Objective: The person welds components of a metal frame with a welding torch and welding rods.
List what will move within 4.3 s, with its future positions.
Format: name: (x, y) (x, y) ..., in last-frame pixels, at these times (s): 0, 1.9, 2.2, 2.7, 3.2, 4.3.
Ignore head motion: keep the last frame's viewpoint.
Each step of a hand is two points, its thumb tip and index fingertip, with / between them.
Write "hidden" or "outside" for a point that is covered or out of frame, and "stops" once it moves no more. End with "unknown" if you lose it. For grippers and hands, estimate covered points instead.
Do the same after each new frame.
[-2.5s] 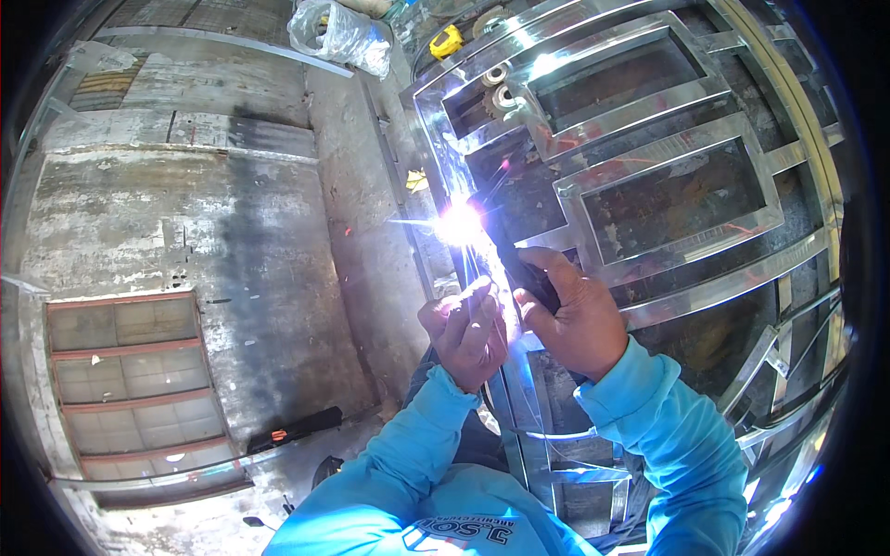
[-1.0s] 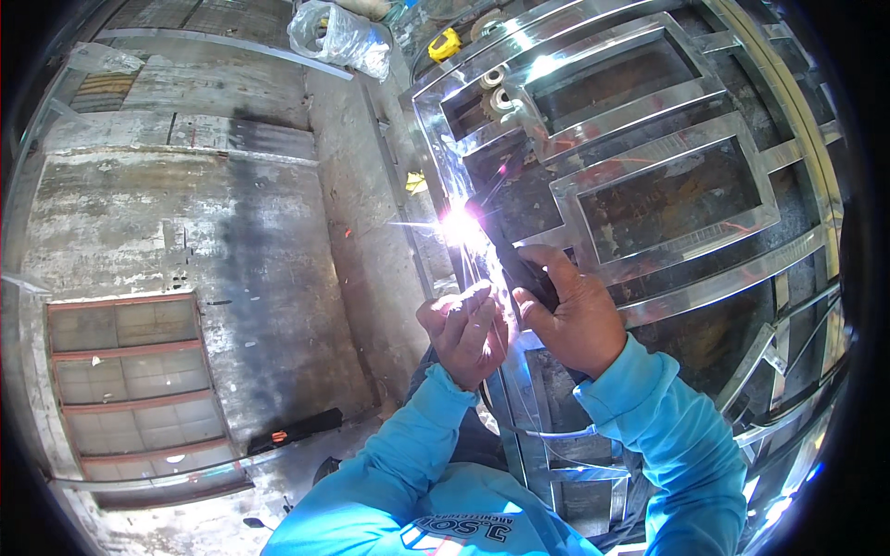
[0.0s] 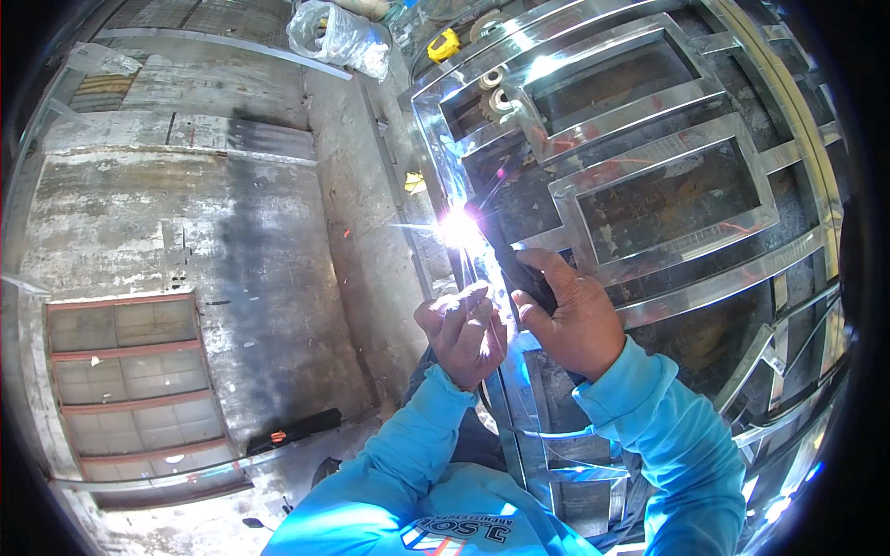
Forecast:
black TIG welding torch: (505, 256) (502, 259) (505, 252) (505, 257) (512, 253) (515, 281)
thin metal filler rod: (495, 332) (493, 332) (493, 331) (493, 333) (497, 323) (448, 286)
left hand: (495, 310)/(494, 301) (492, 315)/(491, 304) (504, 313)/(490, 302) (493, 313)/(491, 303) (503, 310)/(496, 301) (446, 294)/(456, 284)
right hand: (523, 301)/(527, 255) (528, 310)/(523, 258) (524, 302)/(531, 250) (527, 306)/(526, 258) (536, 298)/(536, 251) (507, 317)/(542, 291)

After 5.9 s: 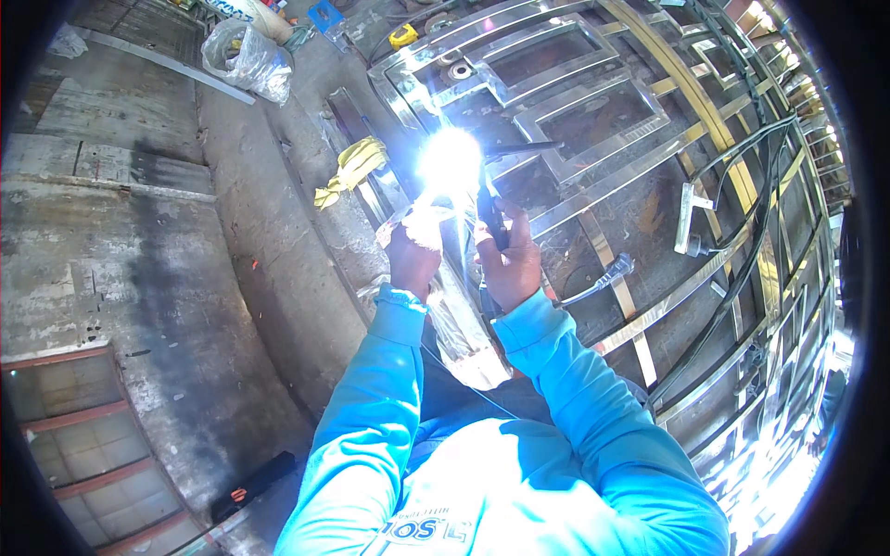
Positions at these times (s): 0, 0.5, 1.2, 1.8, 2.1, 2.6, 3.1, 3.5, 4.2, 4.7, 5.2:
black TIG welding torch: (485, 199) (490, 199) (491, 200) (491, 199) (490, 199) (489, 193) (518, 194) (459, 233) (460, 219) (452, 209) (453, 211)
thin metal filler rod: (424, 210) (429, 208) (429, 208) (427, 208) (428, 207) (415, 205) (431, 193) (429, 195) (376, 235) (374, 243) (373, 243)
left hand: (434, 220)/(438, 203) (433, 212)/(437, 191) (434, 215)/(437, 196) (432, 211)/(434, 194) (436, 219)/(439, 203) (426, 207)/(426, 202) (434, 196)/(436, 203) (436, 193)/(441, 201) (422, 193)/(427, 195) stops
right hand: (483, 238)/(498, 205) (484, 231)/(505, 206) (484, 232)/(503, 207) (485, 231)/(505, 208) (478, 240)/(493, 217) (480, 222)/(509, 198) (501, 222)/(537, 206) (441, 261)/(479, 252) (436, 244)/(472, 237) (428, 234)/(463, 225) (427, 234)/(463, 227)

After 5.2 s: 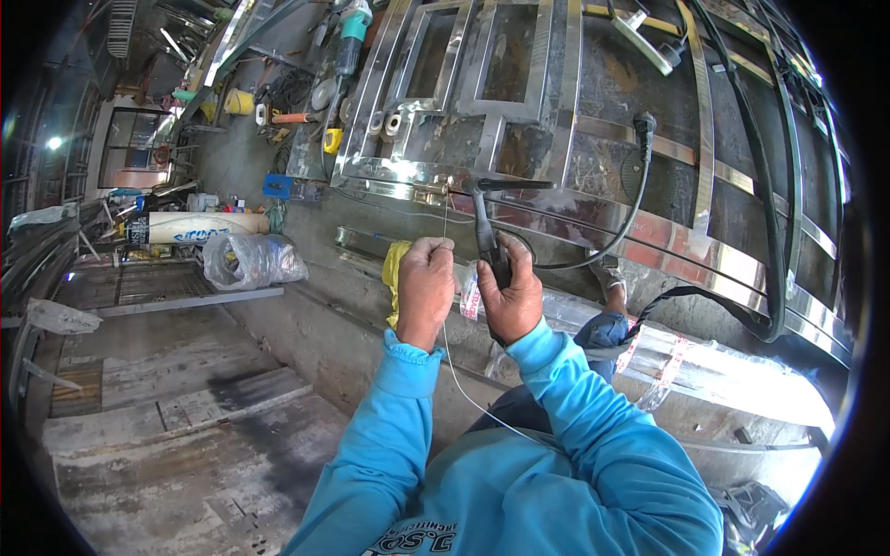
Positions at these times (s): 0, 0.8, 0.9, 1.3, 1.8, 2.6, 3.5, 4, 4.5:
black TIG welding torch: (484, 229) (480, 227) (481, 226) (480, 228) (504, 218) (542, 213) (588, 128) (549, 168) (529, 189)
thin metal filler rod: (444, 313) (443, 312) (443, 311) (445, 313) (481, 310) (426, 284) (472, 224) (482, 232) (437, 263)
left hand: (449, 243)/(457, 244) (450, 242)/(458, 244) (449, 243)/(457, 244) (450, 243)/(457, 245) (469, 237)/(471, 240) (449, 184)/(450, 201) (489, 242)/(477, 238) (495, 242)/(485, 244) (455, 260)/(449, 261)
right hand: (481, 267)/(503, 234) (482, 264)/(499, 232) (484, 264)/(503, 232) (481, 264)/(497, 232) (508, 255)/(530, 218) (544, 253)/(565, 216) (609, 173)/(615, 118) (560, 199)/(568, 161) (539, 228)/(551, 185)

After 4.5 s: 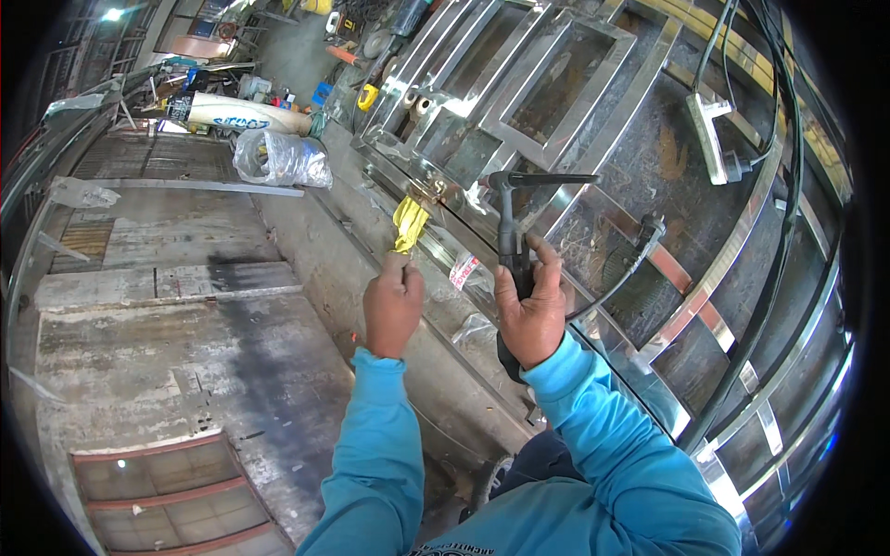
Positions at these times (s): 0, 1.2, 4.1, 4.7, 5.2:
black TIG welding torch: (509, 234) (469, 235) outside (477, 212) (475, 220)
thin metal filler rod: (407, 259) (439, 235) hidden (465, 257) (456, 254)
left hand: (424, 262)/(419, 260) (453, 254)/(435, 232) (406, 244)/(398, 235) (473, 258)/(477, 258) (458, 261)/(461, 253)
right hand: (501, 273)/(531, 238) (466, 264)/(490, 234) outside (483, 246)/(499, 206) (483, 253)/(498, 216)

